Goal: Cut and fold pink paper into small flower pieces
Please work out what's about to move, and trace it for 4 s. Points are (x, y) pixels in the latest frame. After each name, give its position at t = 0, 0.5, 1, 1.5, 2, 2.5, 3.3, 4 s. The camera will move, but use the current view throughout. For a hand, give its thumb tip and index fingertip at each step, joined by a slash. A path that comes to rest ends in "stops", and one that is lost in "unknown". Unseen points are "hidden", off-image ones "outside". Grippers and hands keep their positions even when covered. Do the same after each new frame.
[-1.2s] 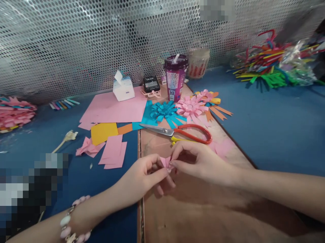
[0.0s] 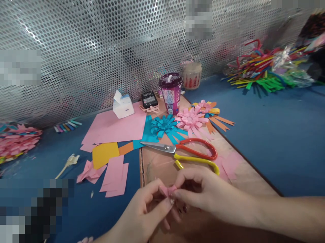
small folded pink paper: (170, 192) (172, 196) (171, 204) (171, 206) (170, 196) (168, 196) stops
left hand: (177, 195)/(172, 205) (178, 202)/(172, 210) (179, 214)/(175, 217) (179, 211)/(180, 217) (173, 198)/(177, 208) (174, 194)/(179, 205) (173, 194)/(177, 206) (173, 196)/(174, 203)
right hand: (168, 195)/(177, 200) (168, 205)/(181, 202) (168, 208)/(185, 210) (169, 204)/(182, 218) (173, 194)/(176, 203) (176, 193)/(174, 198) (188, 212)/(172, 211) (173, 192)/(174, 197)

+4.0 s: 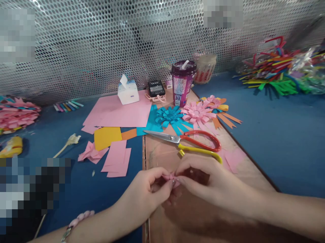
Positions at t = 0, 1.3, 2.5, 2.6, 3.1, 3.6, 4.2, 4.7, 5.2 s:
left hand: (177, 181)/(176, 188) (180, 181)/(178, 190) (177, 181)/(173, 178) (177, 182)/(173, 178) (178, 186)/(175, 184) (177, 184)/(175, 179) (176, 186)/(173, 180) (176, 190)/(173, 180) (175, 181)/(171, 177)
right hand: (178, 177)/(178, 183) (176, 179)/(175, 182) (182, 182)/(171, 180) (181, 182)/(173, 180) (183, 183)/(177, 186) (180, 178)/(178, 179) (184, 185)/(180, 187) (183, 187)/(179, 189) (179, 176)/(182, 187)

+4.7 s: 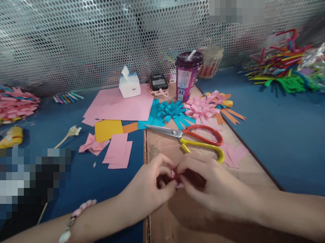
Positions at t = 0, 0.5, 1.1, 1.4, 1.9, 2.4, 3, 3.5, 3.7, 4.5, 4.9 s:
left hand: (178, 183)/(175, 173) (177, 174)/(173, 170) (178, 172)/(173, 172) (180, 176)/(173, 172) (179, 176)/(176, 170) (178, 173)/(175, 168) (179, 183)/(177, 172) (178, 175)/(173, 171) (178, 176)/(174, 171) (178, 171)/(172, 170) (177, 171)/(173, 170)
right hand: (185, 180)/(181, 181) (182, 169)/(185, 180) (174, 168)/(181, 172) (174, 174)/(180, 176) (174, 174)/(179, 176) (176, 171)/(180, 177) (179, 180)/(182, 187) (180, 175)/(178, 179) (181, 176)/(178, 182) (175, 174)/(177, 175) (176, 174)/(177, 173)

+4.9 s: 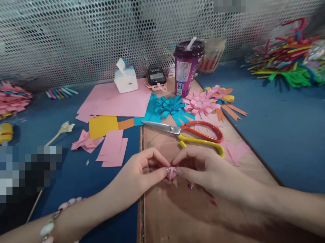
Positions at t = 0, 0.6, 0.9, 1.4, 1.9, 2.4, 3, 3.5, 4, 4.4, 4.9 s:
right hand: (171, 173)/(173, 171) (170, 173)/(173, 171) (171, 174)/(173, 172) (171, 172)/(175, 173) (172, 170)/(175, 176) (173, 173)/(176, 177) (173, 172)/(176, 177) (172, 176)/(176, 178) (174, 168)/(175, 178) (172, 173)/(175, 178) (172, 173)/(175, 175)

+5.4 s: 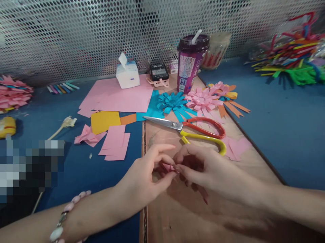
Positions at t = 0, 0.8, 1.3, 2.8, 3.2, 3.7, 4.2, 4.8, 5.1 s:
left hand: (174, 172)/(175, 149) (178, 176)/(177, 169) (180, 175)/(183, 167) (181, 175)/(181, 171) (181, 176)/(181, 172) (178, 172)/(180, 163) (177, 172)/(177, 153) (177, 173)/(178, 151) (178, 173)/(179, 154)
right hand: (175, 168)/(177, 169) (179, 170)/(184, 180) (179, 166)/(185, 166) (178, 169)/(185, 169) (178, 169)/(184, 169) (182, 167)/(184, 164) (181, 165)/(177, 165) (178, 165)/(173, 164) (180, 166)/(171, 160)

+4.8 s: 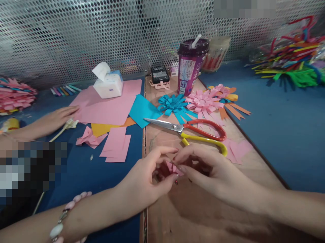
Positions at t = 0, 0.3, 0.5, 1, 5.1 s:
small folded pink paper: (175, 169) (175, 170) (176, 169) (175, 165) (167, 177)
left hand: (178, 176)/(179, 153) (178, 176)/(180, 156) (180, 179)/(181, 159) (168, 161)/(173, 151) unknown
right hand: (178, 167)/(174, 167) (180, 168)/(172, 162) (182, 167)/(172, 157) (180, 162)/(172, 150) (174, 173)/(167, 179)

